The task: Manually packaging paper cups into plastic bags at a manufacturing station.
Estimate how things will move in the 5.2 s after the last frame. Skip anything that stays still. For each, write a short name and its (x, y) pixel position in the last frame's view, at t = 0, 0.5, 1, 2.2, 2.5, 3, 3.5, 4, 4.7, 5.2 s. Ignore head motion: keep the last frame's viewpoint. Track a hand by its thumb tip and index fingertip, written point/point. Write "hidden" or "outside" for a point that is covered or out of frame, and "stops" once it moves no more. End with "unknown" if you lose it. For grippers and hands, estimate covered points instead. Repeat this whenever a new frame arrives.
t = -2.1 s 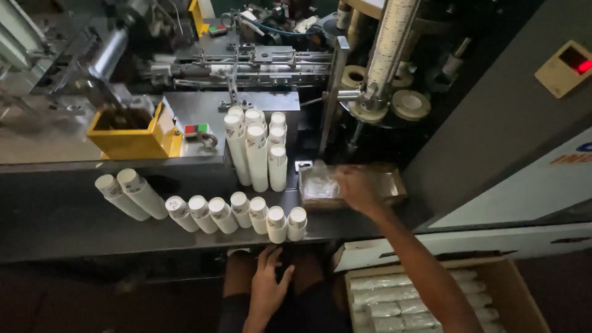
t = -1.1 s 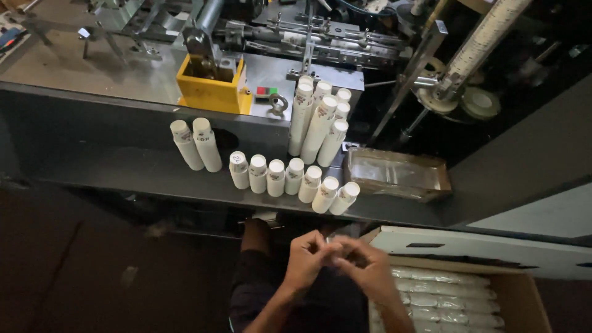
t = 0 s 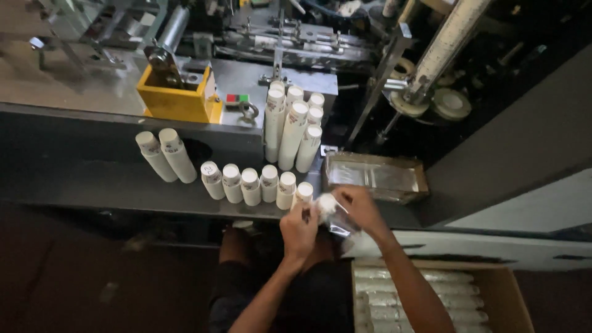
short paper cup stack: (325, 207) (331, 231) (331, 305) hidden hidden hidden hidden hidden hidden hidden
short paper cup stack: (302, 195) (302, 195) (302, 195) (302, 195) (302, 195) (302, 195) (302, 195) (318, 201) (344, 238) hidden
clear plastic bag: (335, 216) (342, 228) (333, 304) hidden hidden hidden hidden hidden hidden hidden
clear plastic bag: hidden hidden hidden (349, 189) (322, 223) (296, 263) (321, 203) (320, 201) (344, 239) hidden
left hand: (315, 206)/(311, 207) (301, 222)/(318, 228) (323, 274)/(321, 267) (330, 200)/(328, 194) (322, 223)/(313, 233) (318, 232)/(311, 231) (303, 191)/(298, 189) (306, 210)/(303, 212) (338, 241)/(335, 234) (306, 236)/(306, 226)
right hand: (335, 198)/(332, 196) (326, 232)/(329, 219) (316, 288)/(321, 266) (366, 209)/(357, 198) (328, 233)/(334, 213) (312, 257)/(307, 250) (326, 179)/(319, 178) (327, 205)/(323, 205) (330, 246)/(336, 228) outside

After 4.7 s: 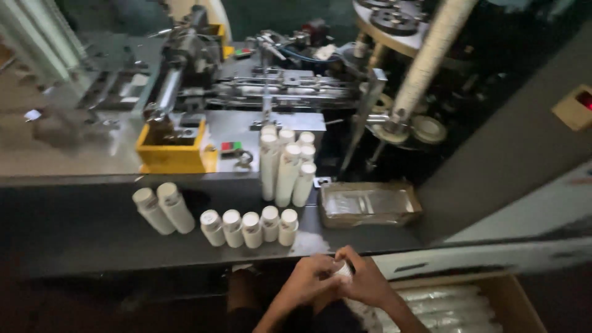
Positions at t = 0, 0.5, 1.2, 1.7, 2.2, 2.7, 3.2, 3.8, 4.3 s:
short paper cup stack: hidden hidden hidden hidden (322, 229) (304, 233) stops
long paper cup stack: hidden hidden (373, 21) (345, 243) (294, 266) (303, 262) (308, 273) (323, 265) (200, 256)
left hand: (339, 279)/(335, 272) (306, 279)/(305, 268) (267, 264)/(256, 240) (326, 294)/(314, 265) (301, 273)/(294, 269) (311, 276)/(299, 268) (321, 282)/(310, 263) (330, 281)/(321, 260) (222, 261)/(203, 245)
right hand: (332, 286)/(335, 265) (450, 52)/(461, 34) (378, 92)/(388, 40) (377, 211)/(362, 199) (311, 247)/(311, 226) (322, 262)/(322, 239) (327, 246)/(329, 226) (329, 265)/(332, 245) (331, 254)/(341, 231)

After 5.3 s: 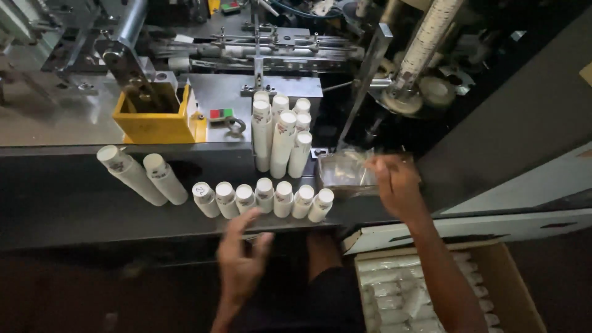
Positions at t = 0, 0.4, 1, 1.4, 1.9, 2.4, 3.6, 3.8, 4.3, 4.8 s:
short paper cup stack: (320, 205) (320, 205) (320, 205) (320, 205) (330, 222) (328, 276) hidden hidden hidden hidden
clear plastic bag: (352, 166) (326, 223) (327, 227) (328, 230) (334, 229) (328, 276) hidden hidden hidden hidden
clear plastic bag: hidden hidden hidden hidden hidden hidden (364, 156) (342, 200) (315, 242) (320, 268)
left hand: (263, 230)/(247, 208) (307, 218)/(301, 229) (320, 233)/(310, 238) (313, 211)/(314, 210) (308, 227)/(308, 225) (316, 238)/(313, 234) (263, 288)/(261, 277) (331, 227)/(310, 189) (304, 235)/(301, 251) (311, 246)/(308, 251)
right hand: (379, 164)/(367, 165) (347, 217)/(341, 203) (322, 260)/(319, 257) (345, 199)/(334, 201) (331, 229)/(328, 215) (322, 259)/(319, 245) (377, 165)/(369, 161) (364, 211)/(357, 195) (330, 241)/(328, 230) (325, 257)/(328, 260)

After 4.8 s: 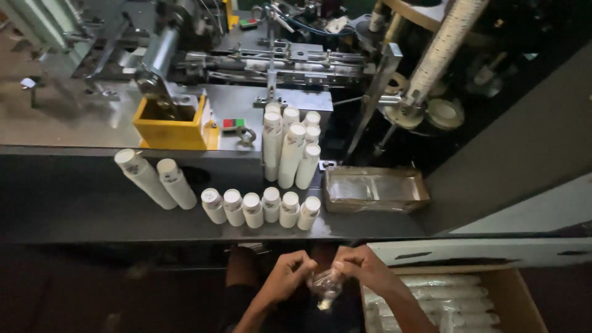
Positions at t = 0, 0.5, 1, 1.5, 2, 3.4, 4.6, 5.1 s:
short paper cup stack: (290, 209) (290, 209) (290, 209) (290, 209) (290, 209) (290, 209) (310, 228) (324, 287)
short paper cup stack: (309, 213) (309, 213) (307, 223) (339, 286) (380, 308) hidden hidden hidden
clear plastic bag: (324, 285) (315, 230) (309, 222) (340, 281) (381, 308) hidden hidden hidden
clear plastic bag: hidden hidden hidden hidden hidden (296, 250) (315, 228) (326, 285)
left hand: (316, 262)/(312, 268) (296, 221)/(291, 218) (293, 229)/(302, 228) (321, 247)/(327, 233) (320, 267)/(320, 258) (292, 233)/(290, 251) (284, 235)/(286, 234) (304, 247)/(302, 243)
right hand: (330, 274)/(332, 277) (317, 209)/(311, 210) (316, 226)/(315, 218) (323, 262)/(322, 247) (356, 295)/(352, 281) (317, 249)/(307, 247) (312, 231)/(311, 223) (314, 266)/(311, 258)

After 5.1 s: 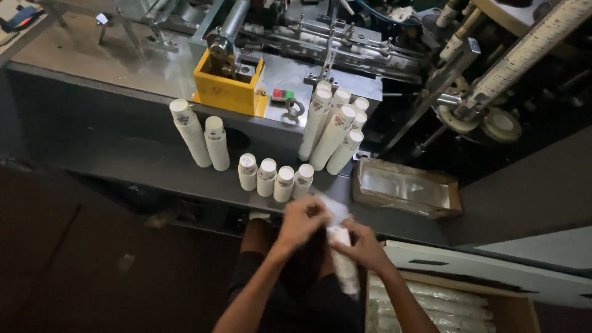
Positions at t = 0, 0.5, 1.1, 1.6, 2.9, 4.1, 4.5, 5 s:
short paper cup stack: (302, 181) (302, 181) (302, 181) (302, 181) (302, 181) (363, 250) hidden hidden
clear plastic bag: hidden hidden (368, 185) (299, 209) (303, 180) (361, 250) hidden hidden
left hand: (329, 218)/(327, 214) (336, 232)/(335, 225) (357, 189)/(353, 180) (292, 215)/(295, 214) (293, 179)/(296, 179) (353, 246)/(352, 241) (348, 235)/(348, 227) (352, 199)/(334, 164)
right hand: (336, 238)/(333, 230) (387, 199)/(386, 199) (389, 190)/(385, 180) (375, 183)/(377, 185) (321, 163)/(314, 165) (351, 255)/(358, 237) (403, 181)/(403, 181) (401, 193)/(393, 187)

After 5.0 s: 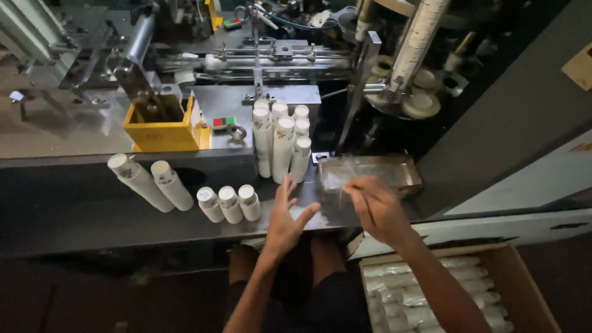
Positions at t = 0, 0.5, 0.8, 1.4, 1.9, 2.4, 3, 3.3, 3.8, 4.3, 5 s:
short paper cup stack: (249, 203) (249, 203) (249, 203) (249, 203) (280, 218) (306, 259) hidden hidden hidden hidden hidden
clear plastic bag: (342, 180) (296, 219) (289, 233) (265, 230) (278, 218) (307, 258) hidden hidden hidden hidden hidden
clear plastic bag: hidden hidden hidden hidden hidden hidden hidden (349, 176) (340, 191) (293, 248) (238, 185)
left hand: (316, 208)/(292, 178) (302, 222)/(300, 230) (276, 217)/(273, 236) (254, 214)/(259, 214) (262, 231)/(258, 228) (291, 221)/(292, 222) (314, 231)/(314, 229) (334, 228)/(333, 218) (329, 198)/(325, 202) (291, 217)/(287, 233) (221, 204)/(219, 203)
right hand: (356, 192)/(348, 187) (313, 231)/(312, 212) (316, 225)/(309, 216) (278, 192)/(275, 198) (282, 224)/(281, 215) (295, 234)/(288, 229) (355, 204)/(356, 199) (357, 173)/(355, 176) (350, 201)/(353, 187) (307, 239)/(296, 232) (247, 185)/(241, 182)

